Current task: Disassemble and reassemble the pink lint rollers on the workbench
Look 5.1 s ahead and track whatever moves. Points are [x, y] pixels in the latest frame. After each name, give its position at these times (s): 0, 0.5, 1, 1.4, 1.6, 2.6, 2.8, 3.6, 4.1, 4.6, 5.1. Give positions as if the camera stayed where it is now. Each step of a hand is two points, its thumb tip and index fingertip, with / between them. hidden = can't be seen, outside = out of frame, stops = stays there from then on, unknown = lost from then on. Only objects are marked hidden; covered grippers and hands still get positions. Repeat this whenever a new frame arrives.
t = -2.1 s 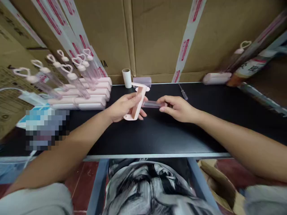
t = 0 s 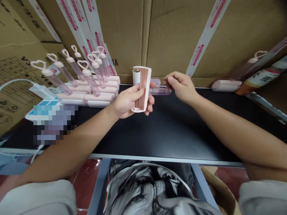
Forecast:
pink roller frame: [143, 90] [153, 93] [158, 95] [130, 68] [127, 76] [141, 107] [143, 106] [146, 102] [153, 96] [153, 96] [152, 93]
clear roller handle: [160, 91] [166, 95] [186, 97] [172, 82] [162, 93] [151, 87] [140, 83] [140, 80] stops
left hand: [149, 88]/[153, 87] [157, 92]/[156, 92] [159, 101]/[158, 100] [126, 63]/[129, 68] [129, 76]/[127, 79] [137, 108]/[135, 109] [138, 104]/[139, 104] [141, 101]/[142, 101] [141, 100]/[142, 94] [142, 95]/[142, 89] [140, 95]/[141, 90]
right hand: [166, 78]/[163, 83] [165, 100]/[163, 98] [179, 102]/[175, 103] [173, 84]/[173, 88] [165, 94]/[168, 92] [148, 90]/[151, 89] [140, 85]/[139, 82] [149, 96]/[149, 94] [161, 103]/[158, 97] [161, 92]/[161, 90] [160, 94]/[161, 93]

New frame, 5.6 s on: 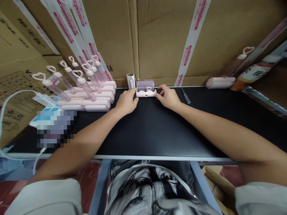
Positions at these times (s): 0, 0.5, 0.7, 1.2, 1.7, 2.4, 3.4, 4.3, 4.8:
pink roller frame: [95, 103] [95, 103] [95, 103] [135, 99] [141, 93] [123, 78] [135, 89] [147, 106] [159, 113]
translucent purple roller cover: [96, 109] [96, 109] [96, 109] [143, 103] [150, 97] [173, 77] [165, 86] stops
white adhesive roll: hidden hidden hidden [142, 104] [149, 97] [132, 78] [143, 92] [152, 112] [167, 118]
clear roller handle: [88, 91] [88, 91] [92, 96] [122, 89] [125, 89] [102, 79] [117, 84] [135, 97] [146, 106]
pink heart-loop cap: [80, 78] [80, 78] [80, 78] [104, 74] [105, 81] [82, 77] [97, 77] [120, 84] [132, 97]
left hand: [137, 99]/[137, 90] [80, 75]/[64, 54] [86, 86]/[76, 68] [117, 72]/[98, 70] [143, 95]/[140, 93] [120, 76]/[121, 80] [136, 88]/[133, 91] [150, 108]/[145, 105] [138, 95]/[133, 83]
right hand: [156, 95]/[157, 89] [160, 92]/[160, 89] [162, 92]/[161, 89] [146, 114]/[144, 103] [152, 106]/[150, 94] [173, 82]/[177, 71] [184, 95]/[185, 93] [161, 108]/[157, 97] [163, 104]/[164, 105]

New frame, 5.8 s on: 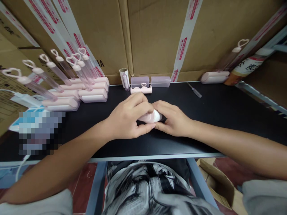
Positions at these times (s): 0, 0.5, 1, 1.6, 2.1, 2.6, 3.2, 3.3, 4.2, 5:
pink roller frame: [147, 116] [146, 127] [145, 127] [135, 106] [127, 117] stops
white adhesive roll: [155, 116] [152, 123] [153, 122] [161, 103] [154, 109] [155, 109] [155, 110] [155, 110] [149, 104] [149, 109]
round pink end cap: hidden hidden hidden hidden [144, 108] [144, 108] [143, 108] [143, 108] [133, 100] [136, 108]
round pink end cap: hidden hidden [154, 124] [163, 93] hidden hidden hidden hidden [168, 107] [163, 110]
left hand: [153, 122]/[151, 115] [149, 130]/[144, 128] [148, 129]/[142, 129] [142, 126]/[139, 122] [145, 116]/[140, 104] [146, 116]/[144, 107] [147, 117]/[144, 107] [146, 117]/[143, 107] [139, 105]/[131, 96] [138, 114]/[135, 109]
right hand: [150, 127]/[147, 113] [150, 126]/[145, 120] [150, 125]/[143, 120] [156, 111]/[152, 99] [151, 119]/[149, 107] [152, 121]/[149, 107] [152, 121]/[150, 107] [153, 120]/[150, 105] [166, 109]/[157, 101] [164, 112]/[153, 108]

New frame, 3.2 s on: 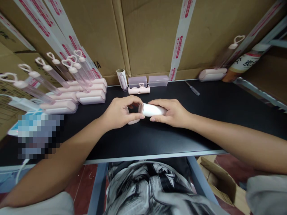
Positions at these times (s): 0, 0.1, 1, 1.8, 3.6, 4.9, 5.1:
white adhesive roll: [153, 110] [153, 110] [146, 104] [148, 109] stops
round pink end cap: [141, 109] [141, 109] [131, 101] [134, 109] [159, 90] [156, 88] [157, 88]
round pink end cap: hidden hidden [165, 107] [161, 109] [164, 89] [162, 87] [162, 87]
left hand: [144, 117]/[142, 107] [144, 118]/[140, 107] [136, 105]/[128, 96] [136, 114]/[133, 109] [159, 91]/[157, 87] [155, 91]/[154, 88] [158, 89]/[157, 86]
right hand: [150, 121]/[147, 107] [151, 120]/[148, 105] [163, 108]/[154, 100] [162, 112]/[151, 108] [165, 88]/[165, 91] [163, 87]/[161, 87] [163, 87]/[160, 86]

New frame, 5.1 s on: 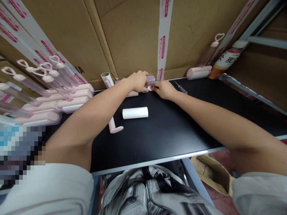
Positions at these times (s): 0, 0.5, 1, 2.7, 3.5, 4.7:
pink roller frame: [112, 124] [112, 124] [112, 124] [109, 121] [126, 127] [135, 116]
white adhesive roll: [135, 113] [135, 113] [135, 113] hidden [156, 76] [156, 76]
clear roller handle: hidden hidden [103, 122] [107, 121] hidden [125, 112]

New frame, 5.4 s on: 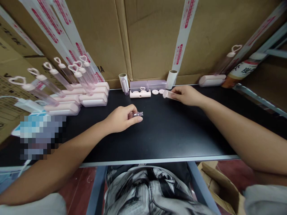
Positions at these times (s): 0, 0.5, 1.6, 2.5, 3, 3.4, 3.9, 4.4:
pink roller frame: [171, 95] [161, 97] [158, 94] [160, 97] stops
clear roller handle: [137, 115] [137, 116] [138, 117] [140, 117] [151, 110] [153, 113] [156, 118] [160, 123]
pink heart-loop cap: hidden hidden hidden hidden [137, 110] [148, 119] [147, 125] [138, 119]
left hand: [142, 119]/[135, 117] [142, 120]/[135, 118] [142, 123]/[136, 120] [140, 122]/[139, 119] [135, 113]/[134, 114] [147, 121]/[142, 124] [151, 127]/[141, 134] [142, 117]/[134, 131]
right hand: [170, 96]/[171, 97] [166, 99]/[164, 100] [160, 97]/[155, 96] [146, 107]/[143, 104] [156, 110]/[155, 110] [150, 124]/[147, 122] [149, 131]/[151, 132] [159, 127]/[153, 123]

